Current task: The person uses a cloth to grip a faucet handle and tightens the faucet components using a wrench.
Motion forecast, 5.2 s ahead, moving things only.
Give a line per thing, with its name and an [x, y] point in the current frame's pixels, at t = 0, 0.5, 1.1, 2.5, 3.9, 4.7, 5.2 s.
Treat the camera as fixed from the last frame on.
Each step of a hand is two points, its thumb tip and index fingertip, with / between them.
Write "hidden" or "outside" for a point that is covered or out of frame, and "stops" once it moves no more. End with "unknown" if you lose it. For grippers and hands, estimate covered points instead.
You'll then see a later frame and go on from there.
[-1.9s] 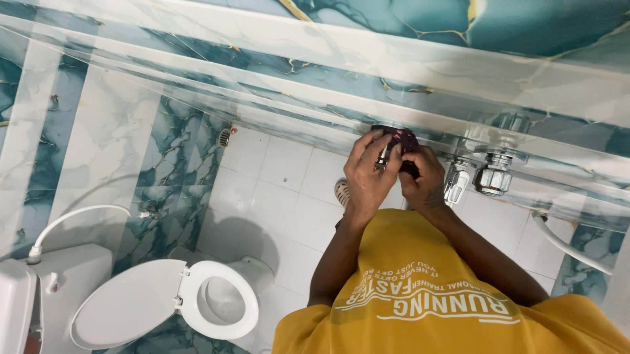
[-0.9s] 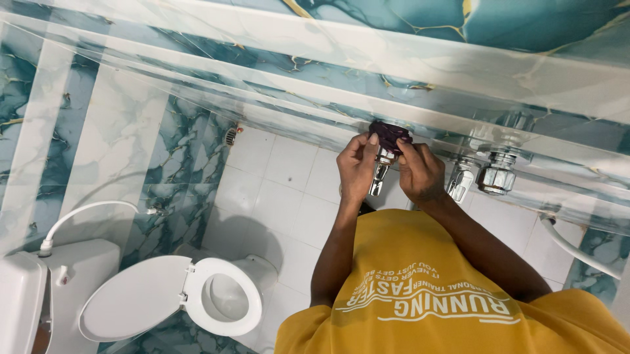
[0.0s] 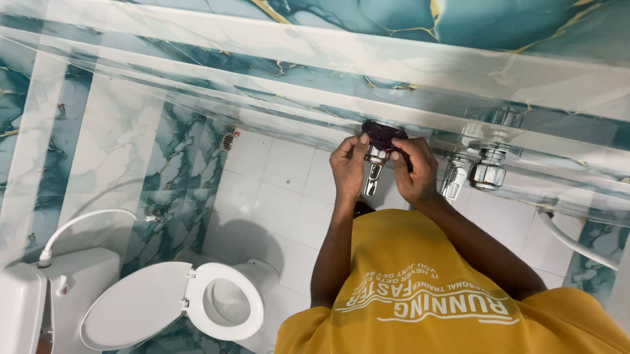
dark maroon cloth: [384, 135] [388, 136] [386, 132] [385, 132] [386, 125] [392, 126] [382, 164]
left hand: [365, 136]/[371, 138] [393, 144]/[370, 129] [382, 140]/[367, 125] [385, 140]/[369, 132] [363, 134]/[380, 127] [398, 158]/[388, 137] [358, 154]/[351, 145]
right hand: [397, 153]/[397, 143] [389, 153]/[393, 150] [393, 154]/[398, 143] [392, 152]/[394, 149] [400, 147]/[401, 136] [387, 153]/[390, 134] [385, 178]/[376, 174]

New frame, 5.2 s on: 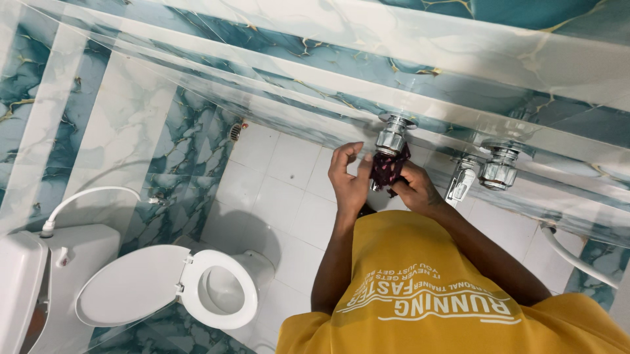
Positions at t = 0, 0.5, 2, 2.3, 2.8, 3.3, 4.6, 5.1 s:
dark maroon cloth: [390, 169] [394, 142] [393, 150] [372, 155] [376, 159] [374, 160] [390, 164] [381, 161]
left hand: [367, 157]/[361, 147] [371, 162]/[393, 161] [392, 157]/[391, 143] [367, 150]/[360, 140] [373, 158]/[367, 148] [372, 158]/[367, 149] [379, 164]/[371, 159] [386, 168]/[379, 152]
right hand: [391, 183]/[383, 179] [390, 174]/[389, 153] [395, 172]/[409, 143] [394, 176]/[403, 144] [394, 176]/[399, 146] [391, 177]/[394, 152] [403, 157]/[404, 156] [395, 172]/[387, 154]

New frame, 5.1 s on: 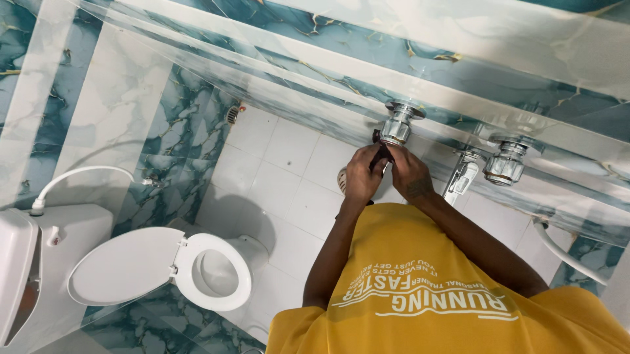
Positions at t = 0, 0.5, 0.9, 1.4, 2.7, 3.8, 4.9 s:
dark maroon cloth: [381, 152] [405, 160] [385, 155] [387, 158] [398, 143] [386, 156] [386, 142]
left hand: [386, 159]/[379, 143] [400, 183]/[399, 145] [387, 169]/[383, 156] [390, 170]/[382, 152] [377, 159]/[373, 137] [379, 158]/[375, 137] [378, 152]/[375, 135]
right hand: [395, 164]/[388, 145] [398, 166]/[407, 142] [393, 169]/[388, 153] [389, 167]/[392, 155] [390, 147]/[385, 136] [380, 169]/[372, 155] [382, 151]/[382, 133]

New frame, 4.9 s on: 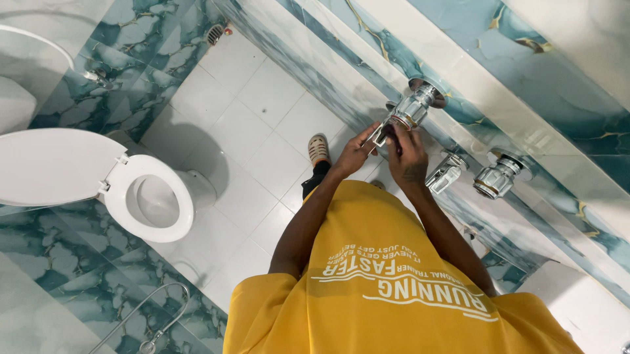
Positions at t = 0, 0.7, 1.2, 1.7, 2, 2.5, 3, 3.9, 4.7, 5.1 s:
dark maroon cloth: [391, 134] [398, 135] [387, 150] [379, 150] [378, 147] [378, 142] [380, 150] [383, 148] [364, 146] [353, 139]
left hand: [376, 141]/[378, 123] [376, 140]/[379, 125] [370, 133]/[378, 125] [365, 132]/[375, 126] [363, 130]/[375, 127] [359, 133]/[371, 128] [370, 138]/[373, 127] [366, 132]/[368, 140] [356, 136]/[365, 138] [358, 141]/[360, 138]
right hand: [389, 140]/[395, 123] [393, 133]/[398, 122] [378, 154]/[387, 141] [370, 160]/[379, 144] [375, 151]/[377, 137] [375, 147]/[378, 134] [379, 161]/[383, 141] [385, 150]/[392, 139] [359, 161]/[363, 140] [354, 155]/[352, 137]

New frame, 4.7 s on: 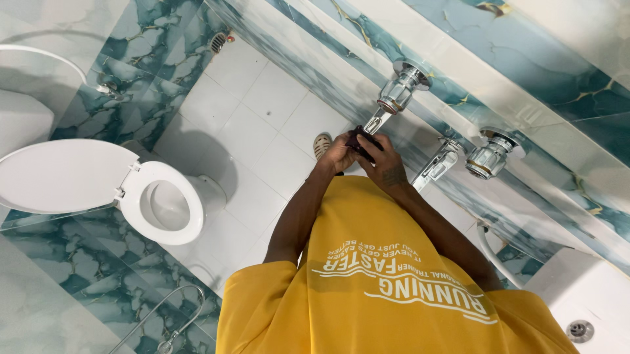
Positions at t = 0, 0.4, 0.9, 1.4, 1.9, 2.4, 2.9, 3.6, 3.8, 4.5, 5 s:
dark maroon cloth: [362, 144] [352, 137] [355, 139] [364, 138] [364, 137] [362, 134] [359, 132] [359, 132] [362, 136] [374, 137] [374, 133]
left hand: [355, 134]/[364, 135] [357, 138]/[359, 135] [345, 139]/[355, 123] [356, 125]/[366, 135] [358, 123]/[368, 133] [358, 119]/[365, 132] [352, 119]/[364, 123] [350, 114]/[364, 122] [357, 116]/[367, 124] [366, 118]/[374, 121] [362, 124]/[377, 125]
right hand: [356, 159]/[359, 137] [352, 153]/[349, 134] [362, 152]/[355, 135] [366, 154]/[358, 134] [369, 150]/[360, 131] [368, 148]/[361, 129] [365, 148]/[357, 129] [374, 155]/[353, 140] [372, 160]/[355, 149] [382, 133]/[393, 127] [369, 146]/[377, 126]

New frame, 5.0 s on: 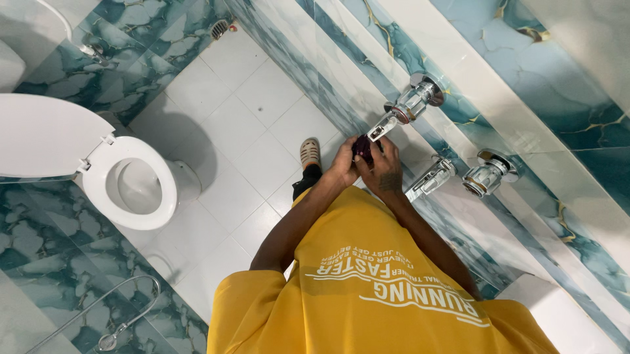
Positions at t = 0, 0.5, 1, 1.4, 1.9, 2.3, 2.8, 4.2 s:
dark maroon cloth: [364, 148] [372, 142] [372, 152] [378, 150] [376, 152] [373, 153] [381, 149] [385, 147]
left hand: [354, 137]/[367, 141] [361, 142]/[363, 145] [365, 155]/[360, 152] [370, 157]/[361, 154] [367, 159]/[356, 142] [366, 158]/[356, 143] [370, 157]/[360, 147] [367, 155]/[363, 143]
right hand: [358, 159]/[369, 142] [371, 151]/[380, 126] [377, 158]/[380, 135] [380, 155]/[384, 135] [391, 142]/[378, 137] [378, 155]/[377, 137] [385, 150]/[395, 129] [390, 141]/[400, 128]

